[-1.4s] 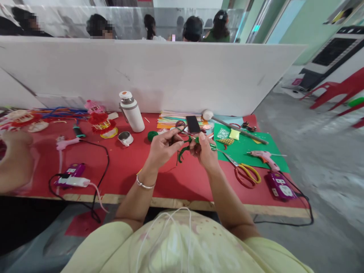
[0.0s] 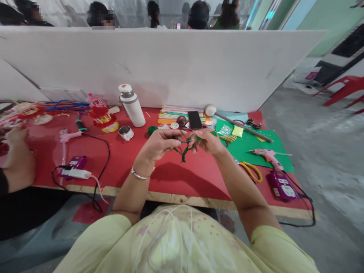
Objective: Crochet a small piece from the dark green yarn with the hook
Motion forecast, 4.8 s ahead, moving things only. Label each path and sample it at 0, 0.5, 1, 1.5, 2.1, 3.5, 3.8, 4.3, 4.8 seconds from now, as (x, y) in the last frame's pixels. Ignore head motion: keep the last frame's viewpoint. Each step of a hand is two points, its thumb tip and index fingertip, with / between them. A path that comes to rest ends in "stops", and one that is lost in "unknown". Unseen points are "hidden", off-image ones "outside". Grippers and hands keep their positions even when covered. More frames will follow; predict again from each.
green-handled crochet hook: (206, 136) (210, 137) (198, 150) (205, 148) (201, 144) (204, 149) (211, 153) (223, 149) (210, 146)
dark green crocheted yarn strip: (185, 150) (188, 147) (182, 135) (176, 143) (180, 141) (186, 151) (185, 151) (187, 156) (194, 151)
left hand: (181, 144)/(185, 133) (183, 143)/(185, 133) (182, 135)/(181, 127) (177, 141)/(179, 137) (186, 136)/(185, 132) (185, 142)/(185, 138) (185, 143)/(185, 140) (185, 148)/(187, 145) (194, 139)/(195, 134)
right hand: (195, 133)/(191, 141) (196, 133)/(191, 143) (186, 141)/(183, 141) (191, 147)/(184, 144) (199, 134)/(187, 143) (192, 155)/(190, 144) (195, 149)/(194, 146) (203, 149)/(202, 154) (205, 136)/(193, 142)

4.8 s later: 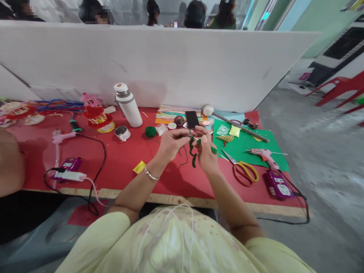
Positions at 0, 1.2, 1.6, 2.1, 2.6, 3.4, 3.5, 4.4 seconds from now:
green-handled crochet hook: (208, 146) (213, 153) (214, 156) (208, 156) (203, 154) (209, 152) (210, 152) (222, 147)
dark green crocheted yarn strip: (192, 152) (181, 152) (185, 154) (188, 152) (188, 151) (185, 151) (184, 152) (183, 154)
left hand: (192, 140)/(192, 135) (181, 145)/(183, 143) (183, 146)/(185, 142) (185, 142)/(188, 138) (189, 143)/(188, 140) (185, 144)/(185, 139) (185, 143)/(185, 140) (187, 145)/(186, 142)
right hand: (203, 137)/(191, 143) (197, 152)/(195, 147) (199, 153)/(198, 149) (194, 151)/(192, 145) (189, 148)/(190, 142) (196, 150)/(198, 145) (197, 150)/(198, 146) (203, 147)/(198, 150)

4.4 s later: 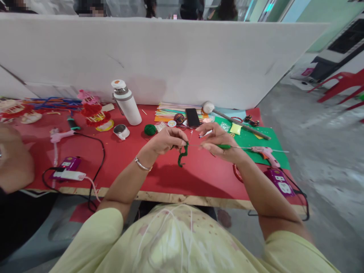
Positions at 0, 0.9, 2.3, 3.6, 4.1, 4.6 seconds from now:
green-handled crochet hook: (224, 146) (209, 146) (208, 150) (202, 145) (199, 147) (204, 138)
dark green crocheted yarn strip: (183, 154) (187, 147) (188, 153) (186, 142) stops
left hand: (187, 144)/(186, 141) (189, 141)/(190, 129) (185, 146)/(188, 139) (185, 138)/(185, 139) (184, 139)/(183, 139) (187, 144)/(187, 142)
right hand: (203, 147)/(199, 150) (201, 137)/(194, 148) (193, 151)/(190, 145) (192, 137)/(186, 142) (189, 138)/(186, 144) (200, 129)/(191, 140)

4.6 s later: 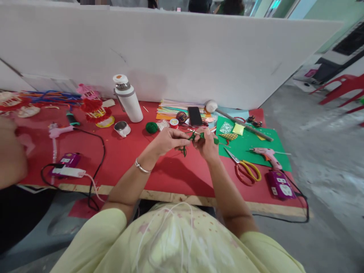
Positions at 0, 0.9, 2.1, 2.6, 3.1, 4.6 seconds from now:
green-handled crochet hook: (209, 139) (210, 139) (200, 154) (202, 153) (207, 148) (212, 152)
left hand: (192, 144)/(191, 142) (185, 145)/(187, 145) (183, 137)/(186, 136) (190, 135)/(190, 134) (192, 137)/(190, 138) (192, 144)/(188, 138)
right hand: (205, 129)/(195, 140) (199, 135)/(196, 146) (191, 143)/(189, 145) (190, 143)/(189, 141) (196, 146)/(190, 145) (196, 149)/(195, 141)

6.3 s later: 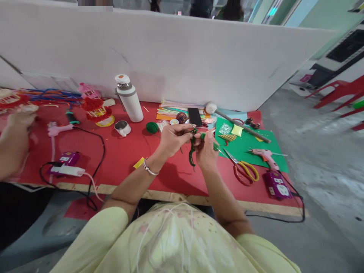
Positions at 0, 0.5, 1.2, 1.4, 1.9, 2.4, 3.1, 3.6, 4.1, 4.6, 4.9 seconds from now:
green-handled crochet hook: (210, 143) (207, 147) (201, 147) (203, 143) (211, 145) (216, 145) (217, 148) (219, 147) (213, 142) stops
dark green crocheted yarn strip: (192, 149) (188, 145) (185, 140) (184, 145) (182, 144) (182, 146) (182, 147) (183, 148) (183, 140) stops
left hand: (196, 135)/(195, 129) (192, 136)/(190, 130) (191, 133)/(190, 128) (186, 136)/(187, 130) (184, 138)/(187, 131) (183, 140)/(187, 135) (188, 136)/(187, 136) (188, 136)/(186, 136) (188, 132)/(188, 134) (188, 132)/(188, 135) (186, 132)/(186, 136)
right hand: (209, 131)/(194, 137) (201, 137)/(192, 138) (191, 138)/(190, 135) (190, 143)/(189, 135) (195, 142)/(193, 137) (198, 144)/(194, 140) (198, 145)/(194, 141) (201, 145)/(197, 142) (204, 132)/(194, 139) stops

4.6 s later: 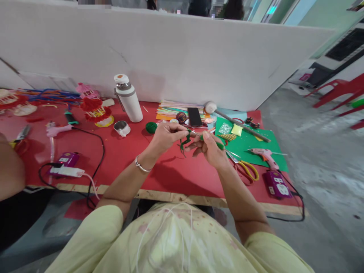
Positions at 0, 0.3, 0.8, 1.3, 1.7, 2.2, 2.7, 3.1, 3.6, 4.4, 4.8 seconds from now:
green-handled crochet hook: (214, 143) (211, 143) (213, 147) (215, 149) (216, 149) (216, 149) (216, 150) (214, 153) (219, 154) (221, 154) (223, 151)
right hand: (203, 132)/(195, 141) (202, 132)/(191, 137) (203, 135)/(195, 145) (206, 137)/(194, 146) (206, 137)/(195, 146) (206, 138)/(195, 145) (206, 139)/(195, 146) (204, 141)/(193, 146) (208, 139)/(195, 146) stops

